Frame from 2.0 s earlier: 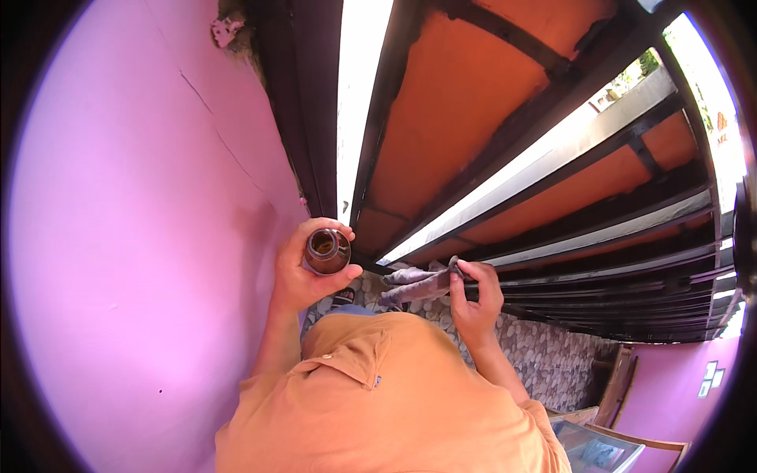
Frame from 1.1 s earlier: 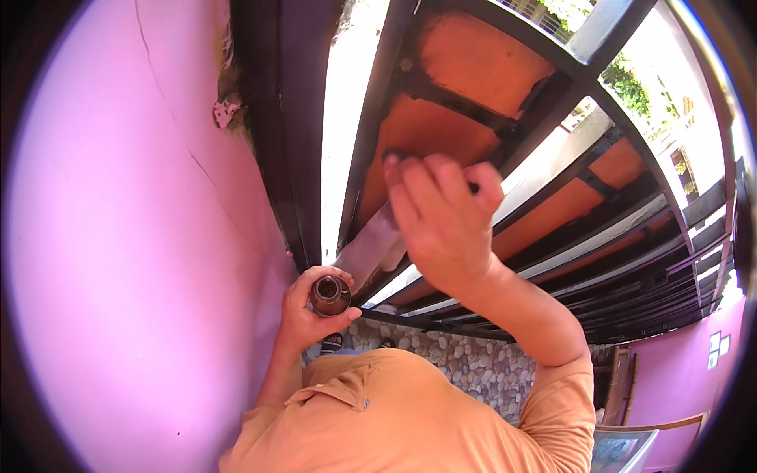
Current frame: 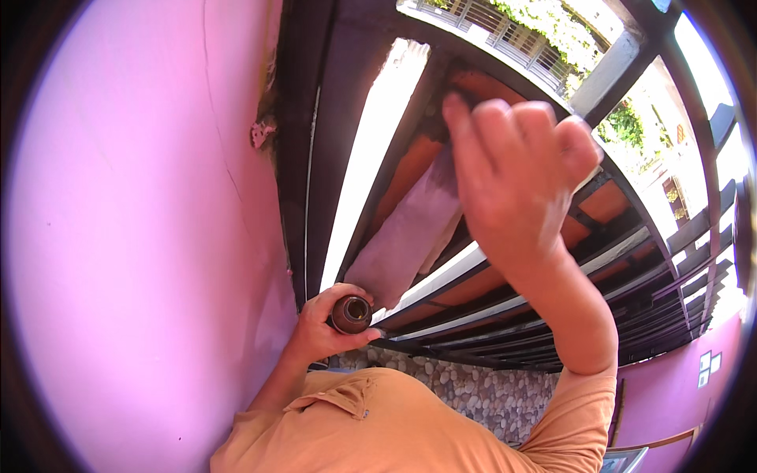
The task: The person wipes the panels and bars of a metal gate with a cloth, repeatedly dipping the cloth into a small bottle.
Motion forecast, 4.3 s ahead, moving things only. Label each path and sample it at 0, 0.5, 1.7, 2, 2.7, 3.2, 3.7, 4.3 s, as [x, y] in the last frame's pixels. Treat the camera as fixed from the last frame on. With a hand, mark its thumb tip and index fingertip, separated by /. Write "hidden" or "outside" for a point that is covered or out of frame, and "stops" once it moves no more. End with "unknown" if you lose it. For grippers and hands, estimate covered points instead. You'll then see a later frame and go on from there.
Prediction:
brown glass bottle with red label: [350, 315] [354, 313] [360, 309] [359, 306] [399, 317] [427, 316] [501, 342] [508, 352]
stained grey cloth: [408, 231] [424, 221] [423, 229] [434, 254] [416, 274] [429, 273] [432, 246] [486, 151]
left hand: [376, 336]/[361, 295] [381, 334]/[366, 293] [388, 330]/[373, 289] [388, 331]/[373, 284] [420, 354]/[411, 299] [436, 345]/[424, 288] [442, 253]/[424, 217] [480, 179]/[512, 145]
right hand: [464, 132]/[458, 116] [480, 131]/[480, 107] [477, 146]/[476, 134] [491, 222]/[489, 197] [421, 287]/[431, 269] [426, 330]/[436, 288] [537, 349]/[506, 312] [535, 353]/[514, 327]

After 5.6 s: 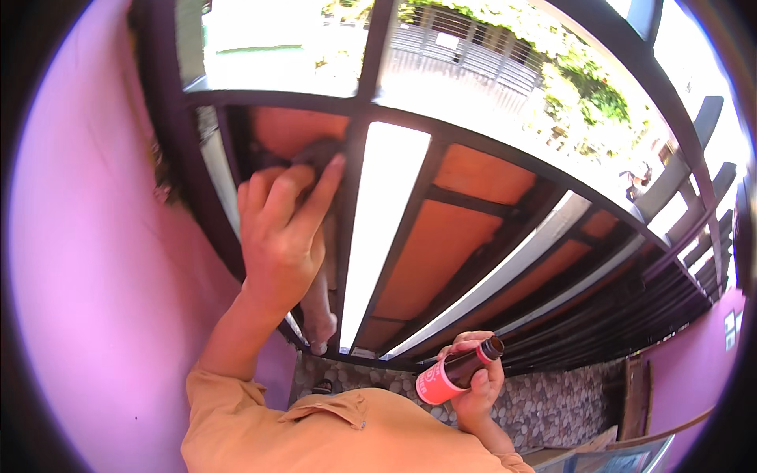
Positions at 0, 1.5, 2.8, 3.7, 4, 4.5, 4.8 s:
brown glass bottle with red label: [457, 372] [440, 351] [438, 345] [431, 344] [430, 343] [423, 345] [437, 346]
stained grey cloth: [322, 207] [319, 153] [262, 106] [271, 107] [275, 122] [280, 144] [327, 270]
left hand: [312, 208]/[337, 162] [322, 207]/[328, 148] [289, 154]/[277, 113] [294, 175]/[285, 139] [293, 156]/[287, 124] [300, 204]/[296, 144] [311, 289]/[297, 244]
right hand: [483, 377]/[455, 347] [473, 351]/[442, 321] [470, 346]/[443, 313] [465, 343]/[431, 314] [463, 341]/[429, 311] [455, 344]/[423, 316] [443, 355]/[439, 323]

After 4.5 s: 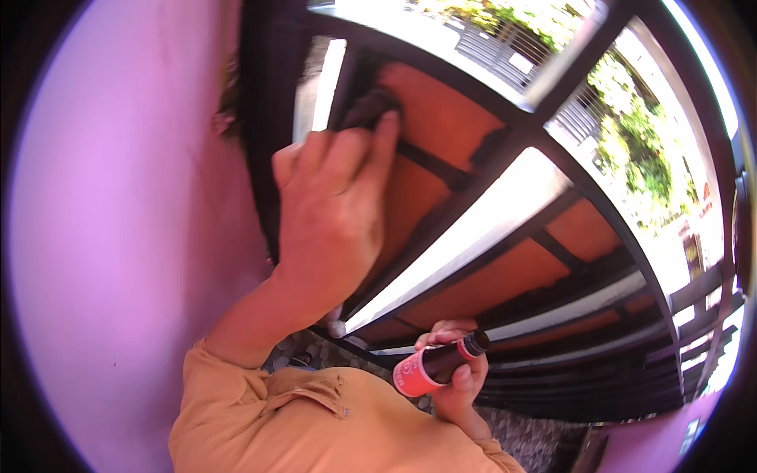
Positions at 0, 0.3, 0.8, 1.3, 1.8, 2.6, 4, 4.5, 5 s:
brown glass bottle with red label: [436, 364] [460, 366] [518, 405] [561, 447] [572, 470] [592, 435] outside outside outside
stained grey cloth: [369, 112] [373, 262] [465, 376] [483, 414] [498, 426] [558, 428] [594, 442] [600, 442] [602, 439]
left hand: [367, 183]/[388, 118] [350, 277]/[353, 226] [447, 365]/[474, 347] [487, 402]/[497, 401] [511, 408]/[515, 409] [553, 445]/[566, 429] [599, 434]/[602, 429] stops
right hand: [469, 373]/[444, 334] [450, 378]/[455, 345] [494, 412]/[506, 392] [548, 455]/[551, 444] outside/[561, 471] [576, 435]/[584, 429] outside outside outside

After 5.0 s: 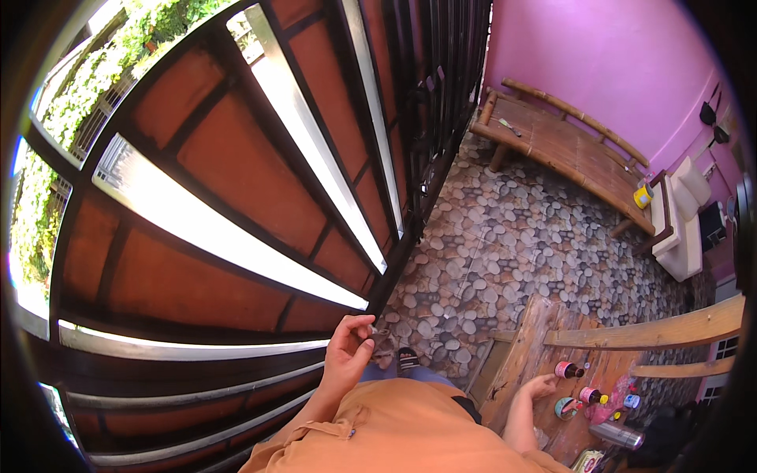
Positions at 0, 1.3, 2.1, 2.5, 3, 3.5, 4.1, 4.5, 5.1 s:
stained grey cloth: [380, 346] [466, 147] [488, 97] [497, 87] [444, 36] [422, 28] [445, 45] [431, 30] [449, 53]
left hand: [373, 344]/[374, 318] [469, 158]/[460, 152] [482, 92]/[476, 94] [484, 80]/[479, 80] [447, 31]/[432, 34] [436, 20]/[411, 30] [443, 20]/[417, 26] [444, 12]/[412, 15] [450, 27]/[423, 30]
right hand: [552, 374]/[548, 380] [474, 142]/[469, 130] [484, 79]/[473, 78] [500, 82]/[494, 84] [486, 59]/[483, 62] [476, 52]/[475, 53] [469, 50]/[467, 52] [474, 53]/[472, 56] [481, 61]/[479, 64]

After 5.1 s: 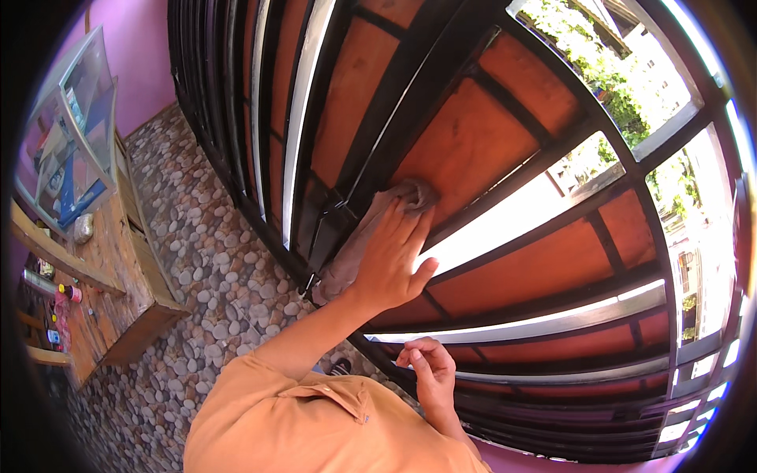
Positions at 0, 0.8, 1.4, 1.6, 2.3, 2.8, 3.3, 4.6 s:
stained grey cloth: [373, 227] [424, 153] [438, 152] [414, 181] [515, 103] [530, 100] [520, 102] [495, 67]
left hand: [447, 259]/[434, 203] [496, 225]/[486, 159] [496, 226]/[487, 165] [475, 240]/[468, 177] [533, 199]/[524, 130] [544, 187]/[550, 126] [528, 180]/[535, 124] [505, 123]/[526, 86]
right hand: [413, 350]/[408, 345] [401, 354]/[396, 348] [399, 357]/[392, 352] [403, 359]/[397, 352] [414, 346]/[407, 342] [396, 336]/[390, 331] [394, 333]/[387, 328] [401, 331]/[393, 326]

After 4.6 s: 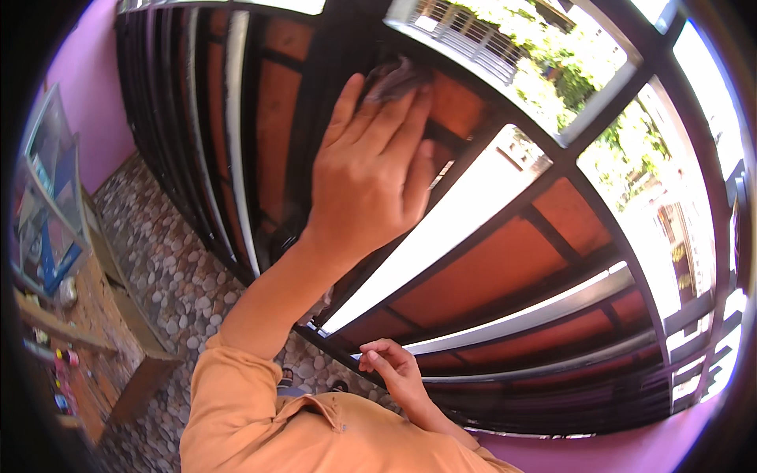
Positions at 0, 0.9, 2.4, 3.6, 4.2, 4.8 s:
stained grey cloth: [394, 83] [522, 268] [544, 197] [549, 197] [569, 235] [565, 214]
left hand: [415, 139]/[431, 95] [504, 288]/[536, 278] [567, 275]/[565, 211] [554, 283]/[573, 212] [554, 299]/[589, 247] [556, 285]/[584, 227]
right hand: [371, 353]/[362, 349] [383, 365]/[374, 361] [397, 377]/[388, 374] [395, 376]/[386, 372] [394, 375]/[386, 370] [384, 372]/[375, 368]

